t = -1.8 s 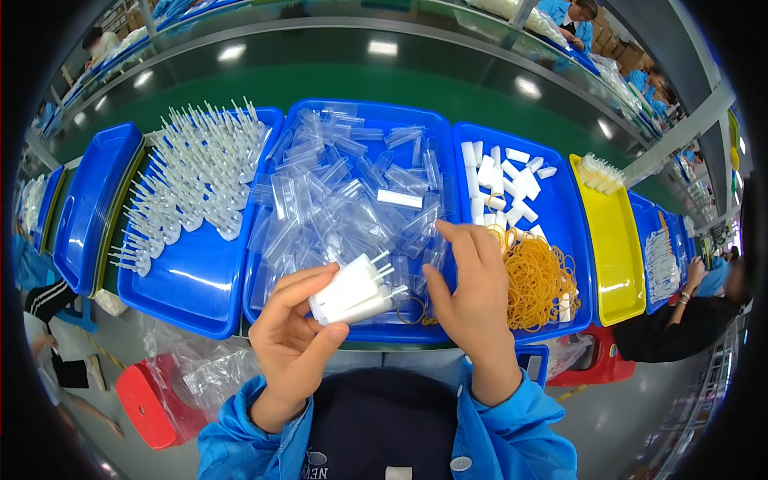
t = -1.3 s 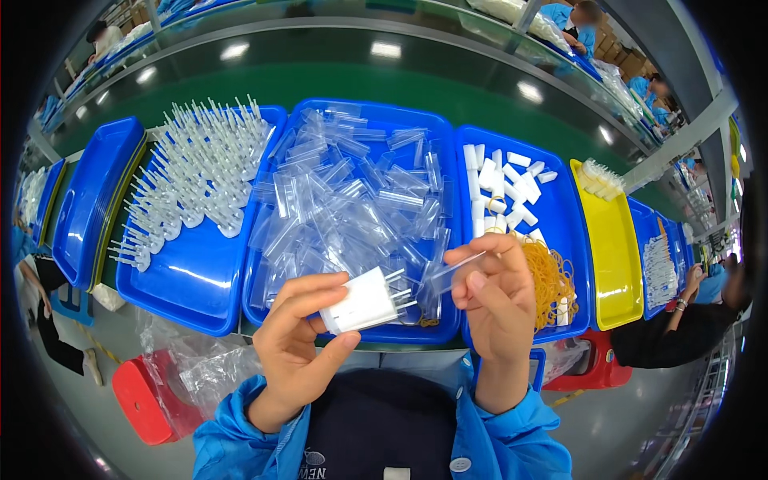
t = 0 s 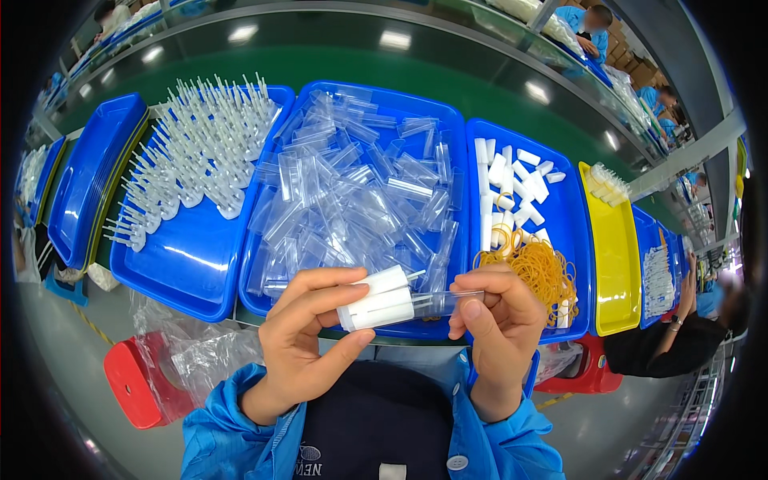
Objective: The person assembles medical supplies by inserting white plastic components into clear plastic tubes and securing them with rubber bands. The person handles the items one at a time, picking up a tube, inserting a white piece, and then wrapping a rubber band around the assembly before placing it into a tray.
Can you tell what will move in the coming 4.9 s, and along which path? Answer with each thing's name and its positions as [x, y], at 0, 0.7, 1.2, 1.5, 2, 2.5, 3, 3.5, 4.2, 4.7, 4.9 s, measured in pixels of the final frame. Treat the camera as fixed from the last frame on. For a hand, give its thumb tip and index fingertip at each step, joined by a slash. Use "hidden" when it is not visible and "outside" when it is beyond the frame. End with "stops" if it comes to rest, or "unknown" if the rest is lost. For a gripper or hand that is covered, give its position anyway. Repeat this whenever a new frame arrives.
bundle of white pronged plastic components: [378, 300] [380, 305] [399, 301] [395, 299] [351, 287] [370, 300] [374, 304] [378, 304] [391, 305] [399, 302] [403, 300]
clear plastic tube: [446, 302] [440, 306] [437, 273] [405, 292] hidden hidden hidden hidden hidden hidden hidden
clear plastic tube: hidden hidden hidden hidden [421, 288] [466, 293] [446, 300] [442, 303] [447, 298] [431, 273] [417, 289]
left hand: [369, 331]/[364, 288] [374, 342]/[381, 312] [394, 330]/[387, 289] [388, 328]/[379, 290] [340, 319]/[327, 268] [361, 330]/[353, 287] [364, 334]/[359, 291] [369, 333]/[367, 291] [388, 339]/[393, 307] [399, 332]/[389, 293] [401, 330]/[392, 291]
right hand: [464, 304]/[460, 283] [456, 308]/[456, 291] [379, 322]/[457, 247] [382, 327]/[422, 273] [451, 293]/[437, 275] [489, 301]/[487, 276] [469, 304]/[481, 279] [458, 309]/[471, 284] [460, 300]/[476, 272] [380, 330]/[451, 257] [389, 328]/[439, 277]

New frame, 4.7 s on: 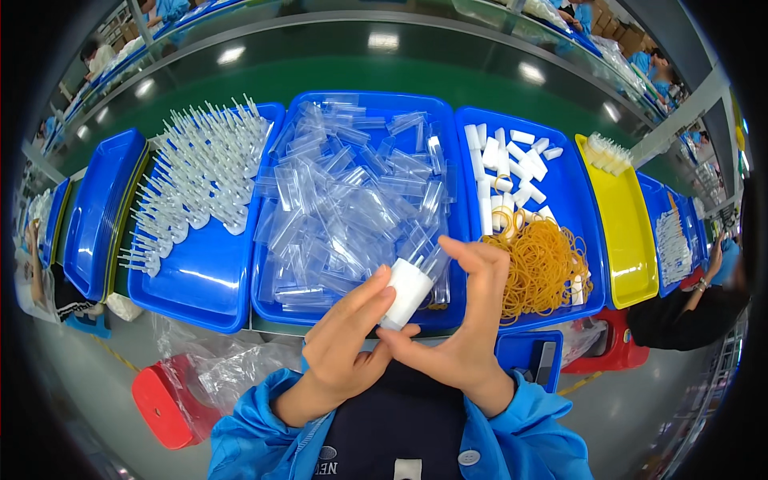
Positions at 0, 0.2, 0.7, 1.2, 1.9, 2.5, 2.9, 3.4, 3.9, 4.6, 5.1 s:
bundle of white pronged plastic components: [403, 294] [407, 293] [362, 281] [377, 293] [379, 297] [381, 298] [388, 293] [396, 292] [299, 263] [359, 288] [372, 297]
clear plastic tube: [431, 263] [420, 280] hidden hidden hidden hidden hidden hidden hidden hidden hidden
clear plastic tube: hidden hidden [425, 279] [456, 269] [447, 289] [444, 295] [438, 274] [405, 281] hidden hidden hidden
clear plastic tube: hidden hidden hidden hidden hidden hidden hidden hidden [369, 308] [453, 284] [455, 282]
left hand: [408, 325]/[392, 286] [411, 323]/[395, 284] [367, 315]/[342, 264] [377, 325]/[361, 282] [377, 328]/[364, 286] [383, 329]/[386, 298] [391, 324]/[383, 283] [403, 317]/[380, 275] [292, 292]/[269, 243] [359, 319]/[334, 268] [367, 328]/[354, 287]
right hand: [388, 324]/[448, 244] [398, 321]/[439, 266] [453, 287]/[444, 269] [466, 285]/[464, 253] [457, 294]/[455, 269] [451, 299]/[452, 276] [421, 302]/[452, 239] [382, 322]/[416, 260] [385, 326]/[379, 303] [486, 275]/[469, 264] [467, 292]/[482, 267]

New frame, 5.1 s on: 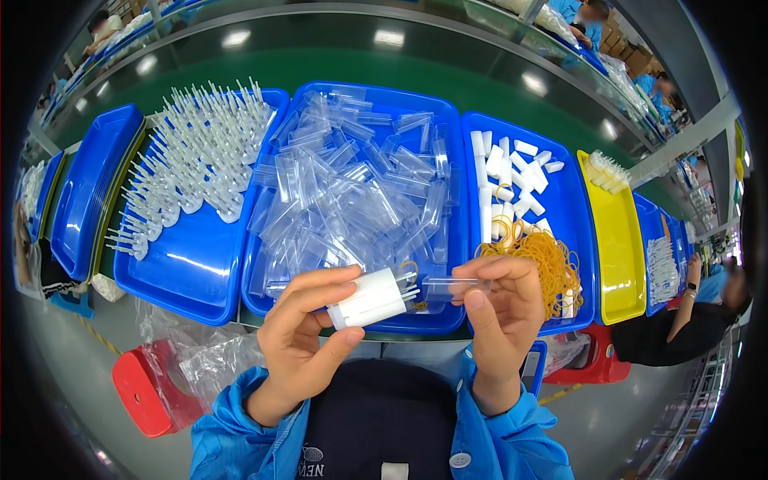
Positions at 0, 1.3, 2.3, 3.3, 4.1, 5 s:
bundle of white pronged plastic components: [368, 299] [379, 302] [405, 291] [377, 288] [385, 300] [380, 316]
clear plastic tube: [454, 288] [441, 301] [421, 280] hidden hidden hidden
yellow rubber band: hidden hidden hidden hidden [535, 246] [427, 323]
left hand: [361, 330]/[351, 287] [375, 330]/[391, 303] [410, 320]/[391, 279] [373, 316]/[355, 270] [380, 335]/[365, 273] [347, 354]/[355, 277]
right hand: [465, 299]/[482, 275] [450, 305]/[464, 274] [385, 324]/[438, 264] [517, 196]/[523, 185] [550, 250]/[554, 251] [487, 351]/[467, 272]

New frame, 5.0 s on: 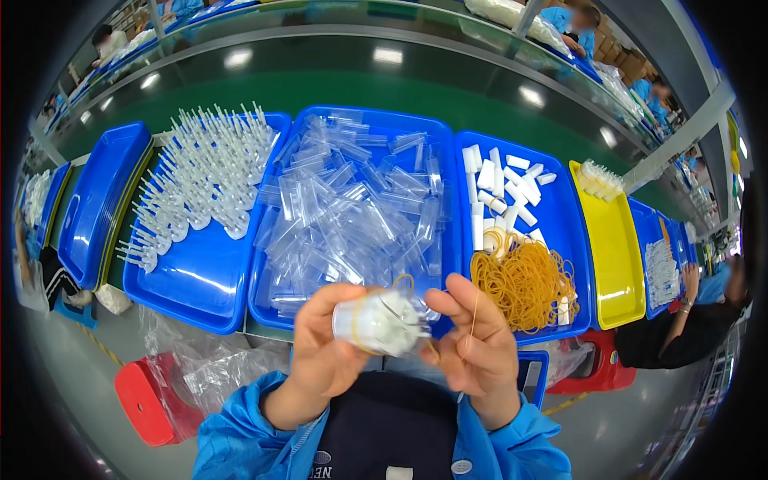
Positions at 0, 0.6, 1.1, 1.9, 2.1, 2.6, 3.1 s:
bundle of white pronged plastic components: [377, 322] [409, 321] [405, 323] [408, 324] [401, 311] [400, 316] [404, 321]
left hand: [346, 357]/[354, 286] [406, 350]/[394, 303] [404, 356]/[392, 307] [395, 356]/[390, 296] [383, 336]/[380, 283] [385, 345]/[380, 290] [396, 360]/[384, 302]
right hand: [478, 353]/[456, 280] [412, 349]/[433, 277] [425, 356]/[442, 288] [451, 325]/[467, 280] [439, 331]/[453, 279] [454, 318]/[449, 288] [431, 375]/[452, 273]

